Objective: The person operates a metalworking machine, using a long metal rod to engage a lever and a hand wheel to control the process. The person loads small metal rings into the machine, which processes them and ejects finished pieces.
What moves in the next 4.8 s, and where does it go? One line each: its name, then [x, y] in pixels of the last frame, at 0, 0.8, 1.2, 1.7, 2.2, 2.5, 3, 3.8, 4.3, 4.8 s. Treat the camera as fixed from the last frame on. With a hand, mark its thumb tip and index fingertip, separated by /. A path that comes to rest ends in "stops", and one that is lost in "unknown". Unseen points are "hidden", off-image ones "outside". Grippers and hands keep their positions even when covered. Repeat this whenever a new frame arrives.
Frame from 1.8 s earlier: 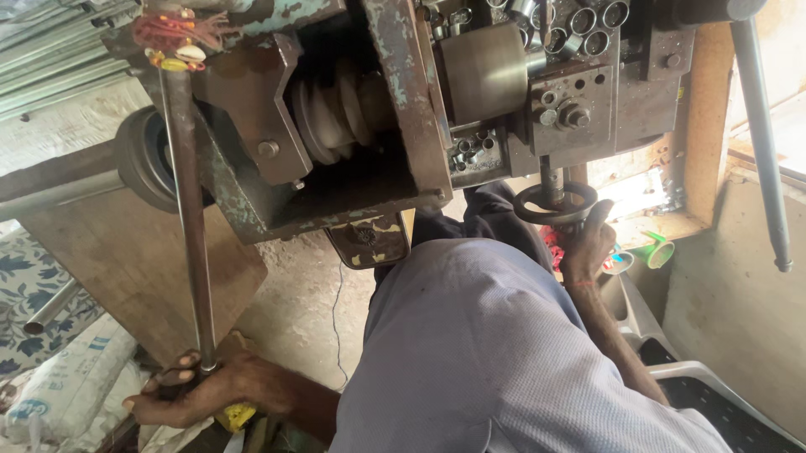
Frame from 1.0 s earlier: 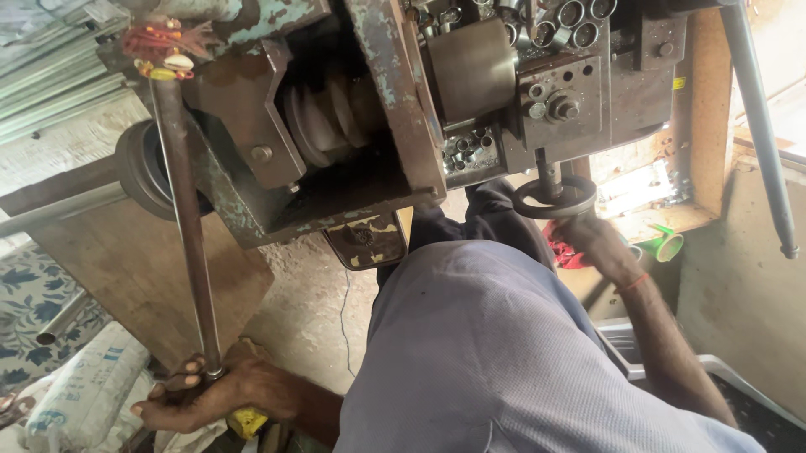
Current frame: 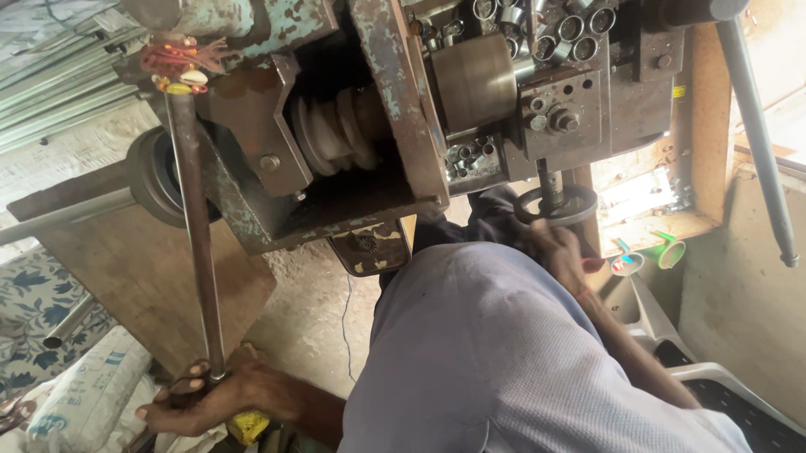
right hand: [541, 220]/[533, 230] [529, 216]/[530, 214] [539, 232]/[535, 231] [522, 234]/[516, 221] [561, 211]/[545, 221] [606, 203]/[567, 222] [535, 213]/[534, 216] [513, 224]/[518, 215] [550, 218]/[541, 233] [617, 200]/[571, 211]

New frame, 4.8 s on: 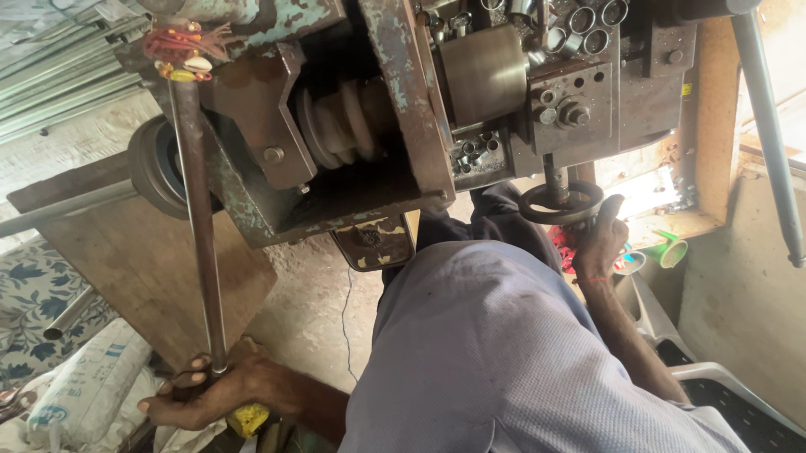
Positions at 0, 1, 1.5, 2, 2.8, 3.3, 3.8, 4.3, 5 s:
right hand: [623, 196]/[577, 208] [564, 222]/[554, 201] [538, 209]/[536, 203] [613, 201]/[571, 213] [574, 224]/[564, 217] [522, 224]/[520, 209] [546, 219]/[543, 221] [623, 198]/[575, 205] [533, 227]/[535, 216]

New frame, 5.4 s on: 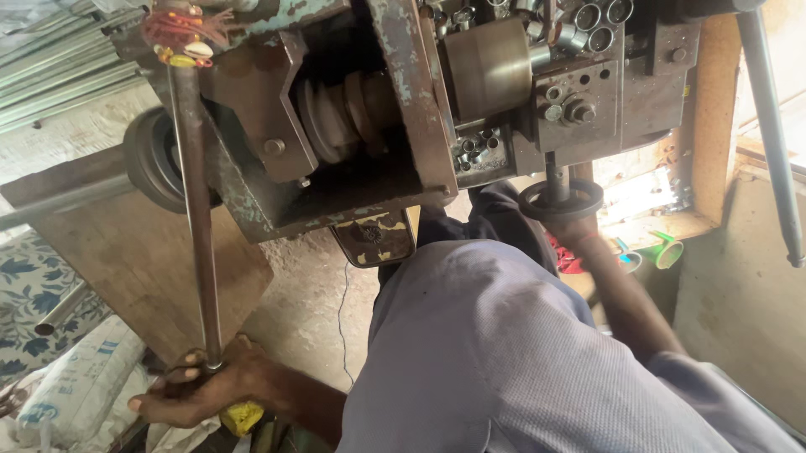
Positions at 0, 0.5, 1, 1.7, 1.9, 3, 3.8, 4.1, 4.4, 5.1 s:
right hand: [544, 217]/[548, 198] [532, 227]/[529, 228] [612, 203]/[569, 217] [565, 216]/[560, 220] [519, 225]/[523, 223] [592, 205]/[562, 219] [527, 197]/[529, 193] [527, 229]/[527, 216] [552, 223]/[543, 200] [573, 206]/[549, 224]

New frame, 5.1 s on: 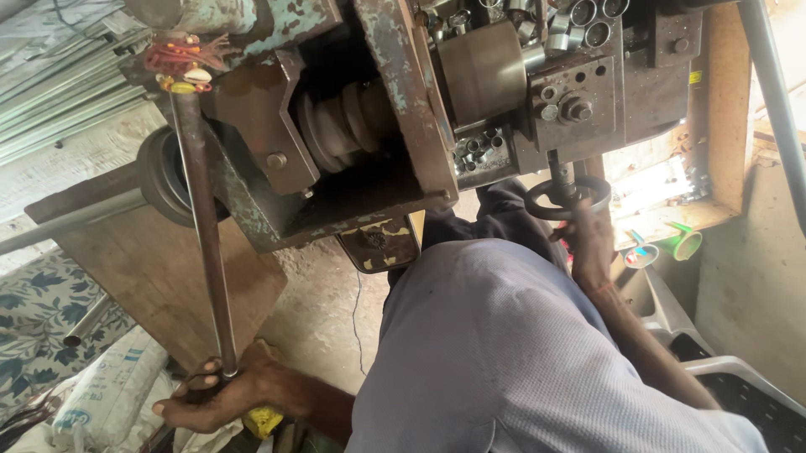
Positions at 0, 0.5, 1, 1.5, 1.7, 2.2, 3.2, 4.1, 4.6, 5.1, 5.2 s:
right hand: [587, 201]/[563, 220] [631, 192]/[588, 217] [575, 190]/[570, 206] [572, 219]/[562, 198] [536, 229]/[535, 224] [581, 205]/[560, 223] [580, 212]/[574, 214] [553, 199]/[550, 195] [611, 199]/[581, 217] [561, 208]/[554, 214] [536, 202]/[539, 202]

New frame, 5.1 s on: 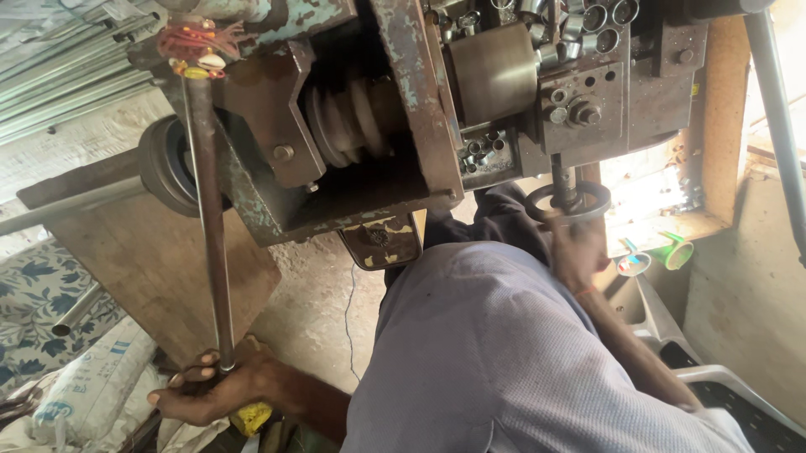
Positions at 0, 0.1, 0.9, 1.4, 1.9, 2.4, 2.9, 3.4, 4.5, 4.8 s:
long steel lever: [212, 223] [206, 218] [209, 227] [208, 223] [207, 221] [199, 219] [217, 246] [241, 257] [275, 216] [268, 227]
black hand wheel: [567, 201] [564, 201] [564, 201] [563, 198] [565, 196] [563, 200] [541, 202] [515, 188] hidden hidden
left hand: [151, 400]/[194, 382] [143, 397]/[185, 382] [145, 402]/[192, 384] [143, 404]/[187, 383] [147, 399]/[192, 383] [133, 398]/[174, 381] [211, 412]/[228, 389] [314, 353]/[286, 340] [331, 296]/[301, 267] [330, 298]/[294, 277]
right hand: [555, 211]/[548, 216] [531, 204]/[533, 204] [535, 231]/[527, 211] [575, 207]/[556, 222] [631, 190]/[581, 208] [585, 208]/[570, 216] [563, 238]/[543, 232] [533, 197]/[538, 184] [607, 37]/outside [608, 15]/outside

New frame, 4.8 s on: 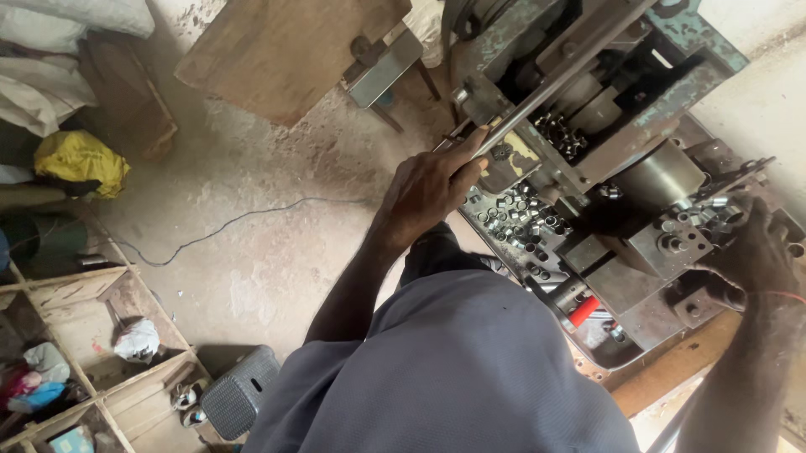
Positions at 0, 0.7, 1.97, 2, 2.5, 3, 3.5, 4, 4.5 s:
long steel lever: [558, 81] [568, 71] [587, 10] [586, 9] outside outside outside outside outside
small metal ring: hidden hidden hidden hidden outside [772, 259] [760, 273] [742, 265] [708, 239]
left hand: [483, 161]/[481, 124] [491, 152]/[492, 139] [497, 123]/[490, 79] [496, 123]/[488, 80] [494, 112]/[494, 67] [490, 104]/[488, 59] [494, 103]/[497, 58] [494, 106]/[499, 62] [501, 109]/[502, 66]
right hand: [691, 266]/[750, 201] [714, 206]/[726, 185] [721, 181]/[725, 182] [720, 181]/[724, 180] outside [796, 274]/[760, 275] [790, 291]/[745, 285] [771, 287]/[735, 267] [704, 262]/[728, 254]

